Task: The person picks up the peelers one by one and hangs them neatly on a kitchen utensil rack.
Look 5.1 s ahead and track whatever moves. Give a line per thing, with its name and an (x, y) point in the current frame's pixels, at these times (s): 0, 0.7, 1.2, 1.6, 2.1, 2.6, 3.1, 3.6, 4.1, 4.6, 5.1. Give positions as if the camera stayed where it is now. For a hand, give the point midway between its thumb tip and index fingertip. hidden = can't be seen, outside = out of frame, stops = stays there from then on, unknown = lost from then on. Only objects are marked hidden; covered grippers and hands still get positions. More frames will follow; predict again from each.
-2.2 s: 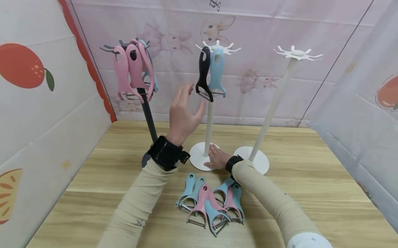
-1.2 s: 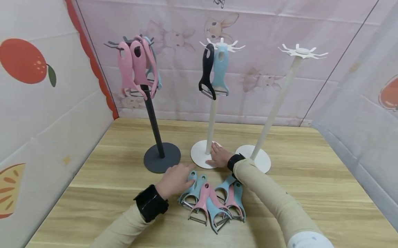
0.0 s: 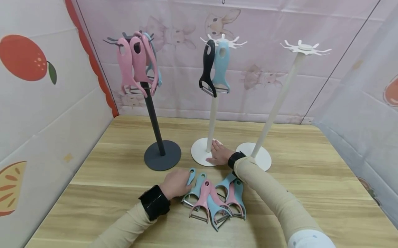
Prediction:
light blue peeler: (190, 181) (187, 150) (190, 90) (191, 61) (199, 59) (201, 64) stops
pink peeler: (203, 200) (203, 200) (203, 200) (203, 200) (203, 200) (203, 200) (203, 200) (203, 200) (204, 197) (204, 198) (206, 186)
left hand: (185, 185) (185, 147) (186, 89) (186, 63) (195, 59) (187, 77) (194, 140) (204, 189) (206, 192) (207, 196) (206, 184)

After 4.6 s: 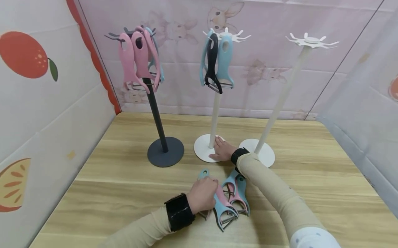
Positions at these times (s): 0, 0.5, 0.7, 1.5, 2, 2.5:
pink peeler: (207, 195) (210, 184) (204, 163) (188, 78) (196, 47) (208, 39)
left hand: (210, 193) (209, 181) (200, 166) (185, 78) (191, 48) (200, 44)

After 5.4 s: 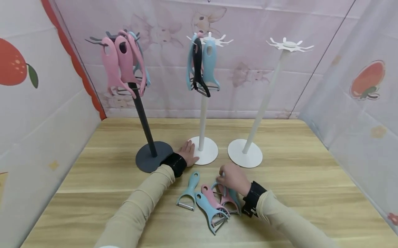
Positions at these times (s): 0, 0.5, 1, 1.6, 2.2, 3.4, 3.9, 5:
light blue peeler: (219, 185) (216, 173) (228, 128) (232, 67) (224, 65) stops
right hand: (215, 177) (212, 171) (227, 135) (233, 73) (225, 71) (229, 85) (229, 112) (241, 157)

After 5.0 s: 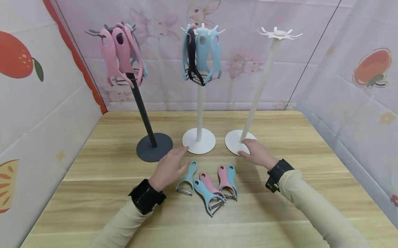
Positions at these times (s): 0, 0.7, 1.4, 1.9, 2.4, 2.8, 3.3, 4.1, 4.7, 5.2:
pale green peeler: (189, 177) (192, 176) (193, 171) (199, 152) (229, 105) (245, 69) (258, 52) (262, 58) stops
left hand: (186, 155) (190, 173) (187, 176) (199, 152) (227, 104) (241, 71) (253, 56) (243, 77) (220, 133) (203, 182)

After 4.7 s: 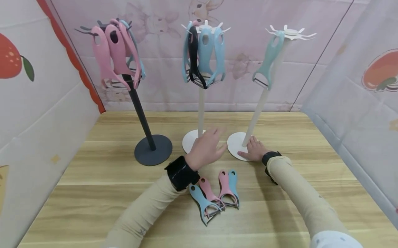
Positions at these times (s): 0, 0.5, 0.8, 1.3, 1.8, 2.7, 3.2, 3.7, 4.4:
light blue peeler: (201, 202) (204, 205) (203, 206) (197, 196) (194, 195) (205, 160) (218, 132) (248, 80) (286, 51)
left hand: (222, 138) (204, 189) (203, 191) (200, 182) (202, 178) (203, 152) (217, 127) (242, 81) (276, 40)

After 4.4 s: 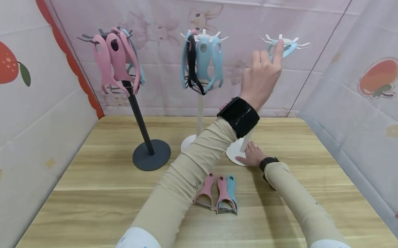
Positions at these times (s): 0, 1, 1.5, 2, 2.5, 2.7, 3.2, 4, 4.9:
light blue peeler: (282, 58) (280, 68) stops
pink peeler: (206, 191) (206, 191) (206, 191) (206, 191) (206, 194) (206, 193) (213, 172) (243, 92) (254, 55)
left hand: (271, 49) (253, 105) (230, 146) (214, 175) (206, 186) (205, 187) (211, 172) (238, 93) (250, 60)

